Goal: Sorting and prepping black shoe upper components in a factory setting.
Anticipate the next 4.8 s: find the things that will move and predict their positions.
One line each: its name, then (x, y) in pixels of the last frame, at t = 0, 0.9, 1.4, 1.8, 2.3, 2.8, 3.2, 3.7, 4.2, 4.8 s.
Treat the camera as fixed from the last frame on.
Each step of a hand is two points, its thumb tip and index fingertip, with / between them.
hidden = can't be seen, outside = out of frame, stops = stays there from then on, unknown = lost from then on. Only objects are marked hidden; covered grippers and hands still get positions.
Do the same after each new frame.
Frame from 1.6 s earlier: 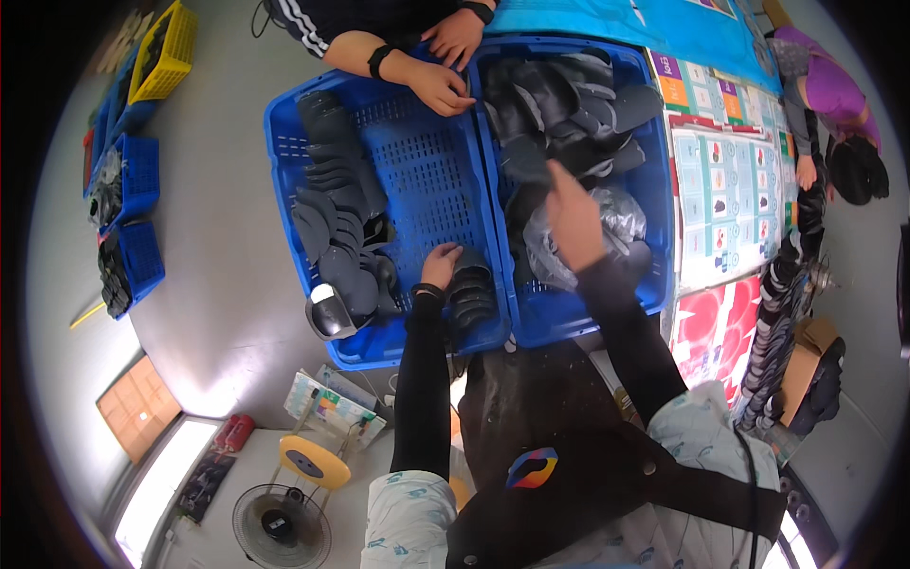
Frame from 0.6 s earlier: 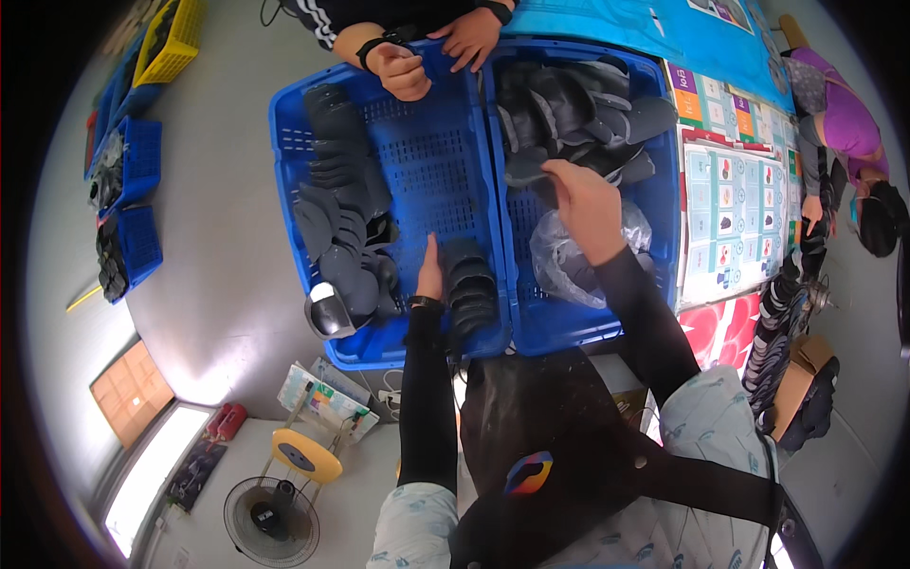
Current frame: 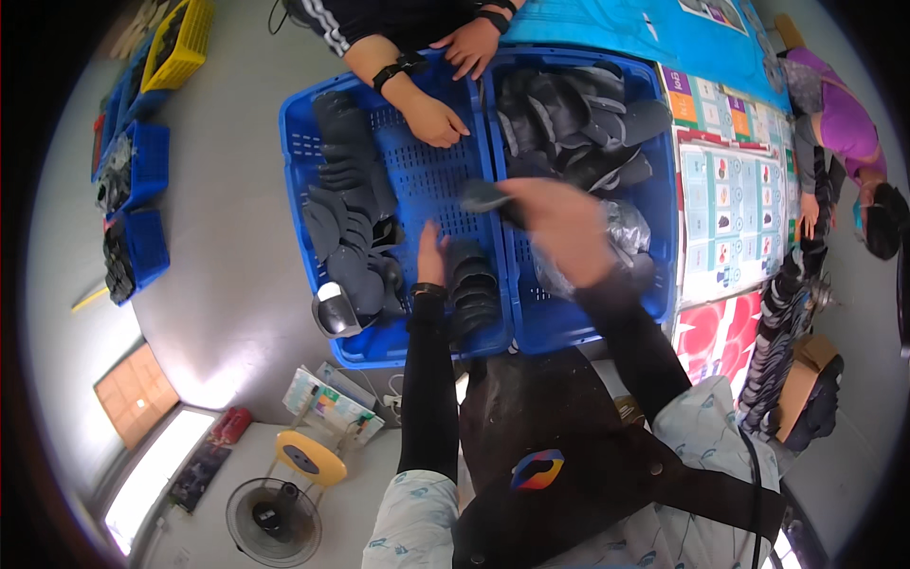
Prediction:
black curved shoe piece: (488, 196) (471, 242) hidden hidden hidden hidden hidden hidden hidden hidden
black curved shoe piece: hidden (536, 176) (481, 217) hidden hidden hidden hidden hidden hidden hidden
black curved shoe piece: hidden hidden hidden (456, 180) (499, 204) hidden hidden hidden hidden hidden
black curved shoe piece: hidden hidden hidden hidden (564, 88) (483, 197) (479, 201) hidden hidden hidden
black curved shoe piece: hidden hidden hidden hidden hidden (553, 99) (546, 95) (473, 193) hidden hidden
left hand: (439, 225)/(439, 217) (432, 221)/(440, 217) (474, 222)/(478, 200) (456, 235)/(455, 214) (480, 199)/(474, 194) (443, 185)/(456, 188) (451, 185)/(460, 192) (461, 189)/(461, 182) (454, 177)/(450, 172) (450, 178)/(450, 174)
right hand: (541, 202)/(529, 187) (563, 181)/(572, 157) (576, 103)/(585, 79) (499, 172)/(488, 153) (551, 101)/(552, 97) (475, 201)/(475, 196) (552, 82)/(560, 75) (528, 148)/(530, 134) (617, 100)/(641, 103) (472, 170)/(470, 166)

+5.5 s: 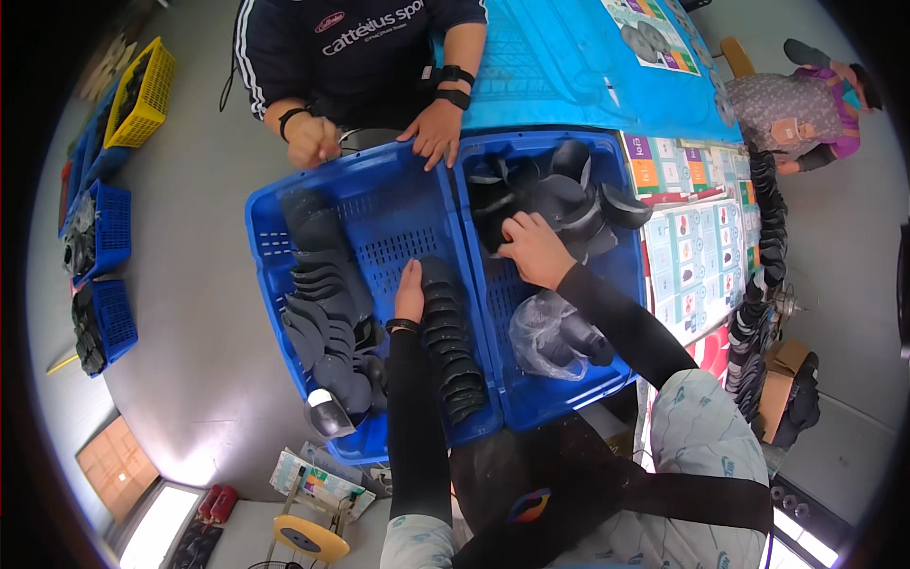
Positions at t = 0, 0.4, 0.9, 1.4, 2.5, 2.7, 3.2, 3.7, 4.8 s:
black curved shoe piece: hidden (509, 211) (476, 224) (418, 250) hidden hidden hidden hidden hidden
black curved shoe piece: hidden hidden hidden hidden hidden hidden (513, 169) (402, 249) hidden
left hand: (410, 262)/(417, 257) (411, 262)/(415, 258) (400, 262)/(415, 261) (387, 252)/(394, 253) (362, 247)/(395, 248) (385, 234)/(403, 231) (395, 251)/(396, 239) (374, 239)/(382, 241) (397, 213)/(400, 218)
right hand: (509, 258)/(511, 256) (519, 221)/(529, 200) (512, 216)/(508, 208) (433, 267)/(425, 260) (411, 237)/(405, 229) (417, 249)/(414, 240) (542, 189)/(529, 169) (454, 216)/(455, 204) (513, 208)/(508, 192)

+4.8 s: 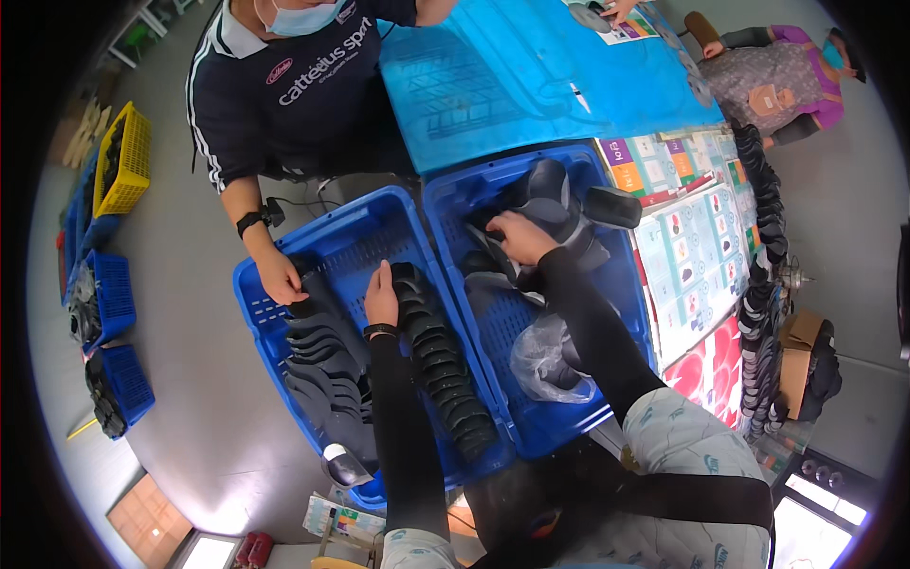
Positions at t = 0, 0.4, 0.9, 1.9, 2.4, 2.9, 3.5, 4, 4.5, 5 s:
black curved shoe piece: hidden hidden (541, 226) (404, 306) (428, 293) hidden hidden hidden hidden hidden
black curved shoe piece: hidden hidden hidden hidden (521, 236) (371, 259) (424, 295) hidden hidden hidden
black curved shoe piece: hidden hidden hidden hidden hidden hidden (534, 264) (363, 275) (399, 292) (412, 309)
left hand: (381, 264)/(385, 267) (399, 285)/(401, 291) (400, 287)/(405, 279) (388, 309)/(390, 299) (407, 284)/(420, 280) (406, 291)/(407, 280) (403, 293)/(412, 284) (380, 291)/(389, 286) (467, 426)/(414, 395) (435, 381)/(396, 356)
right hand: (495, 241)/(489, 225) (519, 242)/(516, 226) (551, 232)/(560, 226) (397, 299)/(399, 294) (526, 230)/(560, 230) (385, 261)/(373, 251) (544, 257)/(563, 240) (387, 275)/(365, 266) (390, 300)/(385, 281) (407, 312)/(406, 295)

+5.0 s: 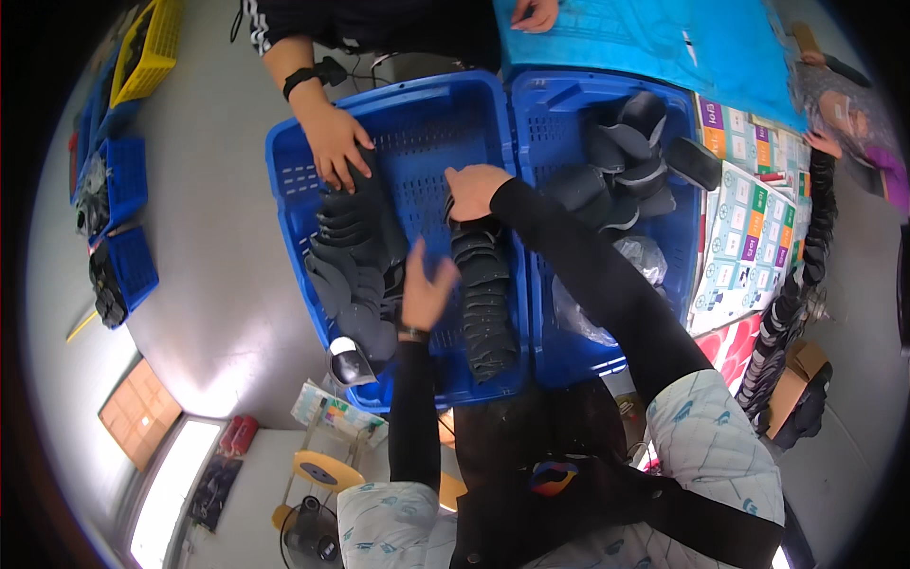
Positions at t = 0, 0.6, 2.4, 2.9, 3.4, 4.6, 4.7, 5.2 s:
black curved shoe piece: (458, 203) (473, 185) hidden hidden hidden hidden hidden hidden
black curved shoe piece: (692, 162) (692, 162) (463, 130) (456, 167) hidden hidden hidden hidden
black curved shoe piece: hidden hidden (654, 193) (620, 188) (445, 154) hidden hidden hidden
black curved shoe piece: hidden hidden hidden hidden hidden (468, 105) (425, 115) (433, 161)
left hand: (469, 287)/(430, 250) (446, 170)/(462, 166) (462, 165)/(450, 157) (461, 159)/(444, 157) (404, 155)/(407, 152) (432, 151)/(441, 143) (437, 151)/(441, 141) (413, 146)/(431, 143)
right hand: (458, 206)/(458, 186) (631, 228)/(626, 204) (469, 116)/(461, 109) (641, 177)/(642, 169) (432, 144)/(437, 138) (544, 107)/(526, 75) (507, 114)/(490, 86) (511, 115)/(507, 113)

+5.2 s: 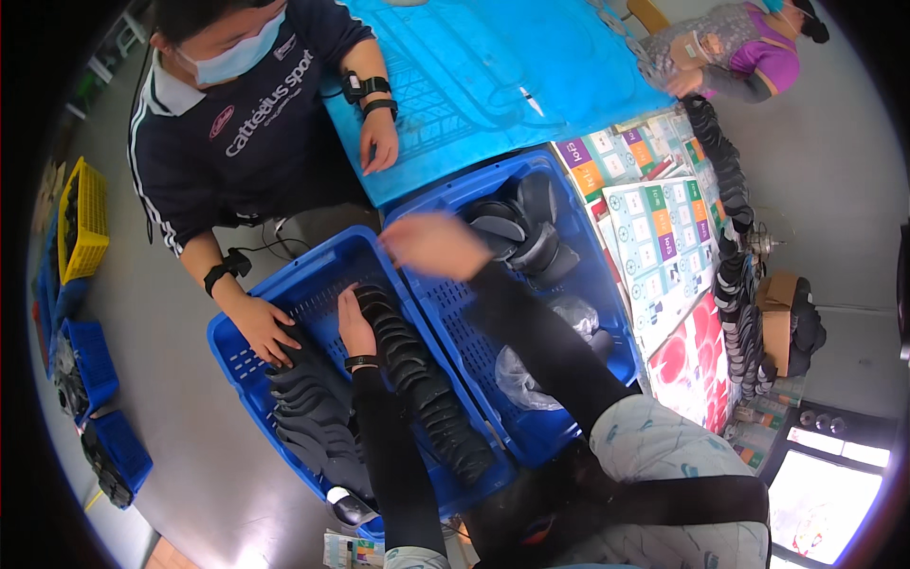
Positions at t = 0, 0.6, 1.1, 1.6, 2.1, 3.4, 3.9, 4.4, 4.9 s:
black curved shoe piece: hidden (482, 194) (369, 262) (367, 276) hidden hidden hidden hidden hidden
black curved shoe piece: hidden hidden hidden hidden (489, 212) (372, 235) (372, 235) (372, 235) hidden
black curved shoe piece: hidden hidden hidden hidden hidden (569, 263) (532, 293) (519, 255) (450, 441)
left hand: (348, 290)/(363, 281) (360, 285)/(377, 275) (351, 288)/(351, 283) (358, 276)/(353, 279) (370, 270)/(366, 272) (366, 261)/(357, 247) (382, 337)/(367, 329) (411, 490)/(408, 477) (426, 452)/(446, 421)
right hand: (420, 240)/(417, 238) (499, 217)/(499, 209) (384, 257)/(382, 247) (444, 253)/(432, 228) (520, 215)/(490, 195) (569, 268)/(584, 253) (554, 287)/(548, 282) (547, 253)/(543, 262) (501, 454)/(502, 440)

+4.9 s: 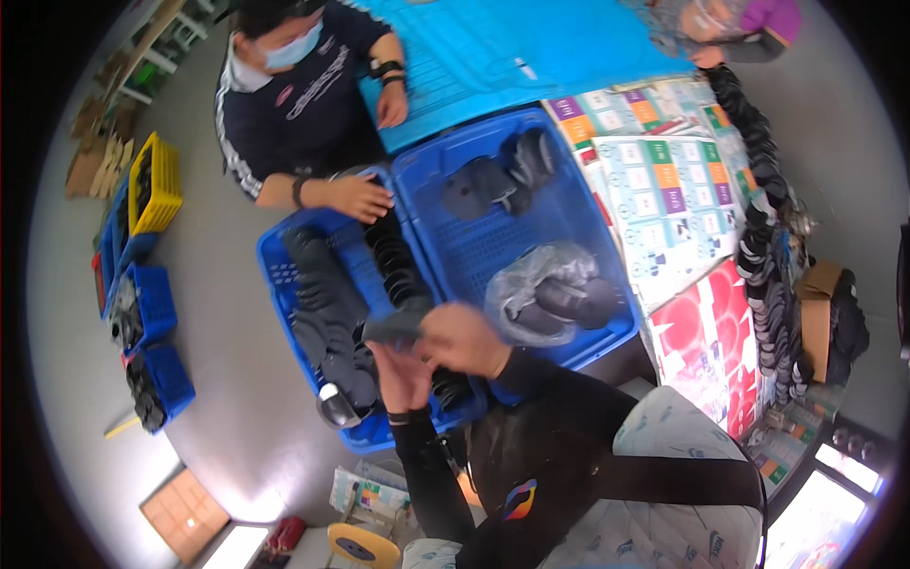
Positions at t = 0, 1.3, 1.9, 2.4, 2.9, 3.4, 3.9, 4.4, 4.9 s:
black curved shoe piece: (397, 329) (420, 345) hidden hidden hidden hidden hidden hidden hidden
black curved shoe piece: (492, 182) (477, 190) (434, 316) (433, 356) hidden hidden hidden hidden hidden
black curved shoe piece: hidden (538, 146) (538, 146) (529, 172) (427, 344) (388, 391) hidden hidden hidden
black curved shoe piece: hidden hidden hidden hidden (514, 206) (529, 208) (363, 385) (385, 354) (389, 338)
left hand: (379, 339)/(405, 322) (395, 337)/(411, 320) (399, 334)/(423, 313) (401, 370)/(414, 352) (389, 372)/(407, 348) (363, 403)/(375, 374) (359, 386)/(369, 365) (380, 352)/(410, 350) (389, 326)/(400, 325)
right hand: (434, 344)/(436, 331) (499, 200)/(505, 207) (466, 364)/(457, 354) (526, 189)/(532, 189) (457, 339)/(449, 332) (549, 205)/(545, 185) (386, 373)/(366, 340) (400, 344)/(402, 319) (385, 320)/(390, 315)

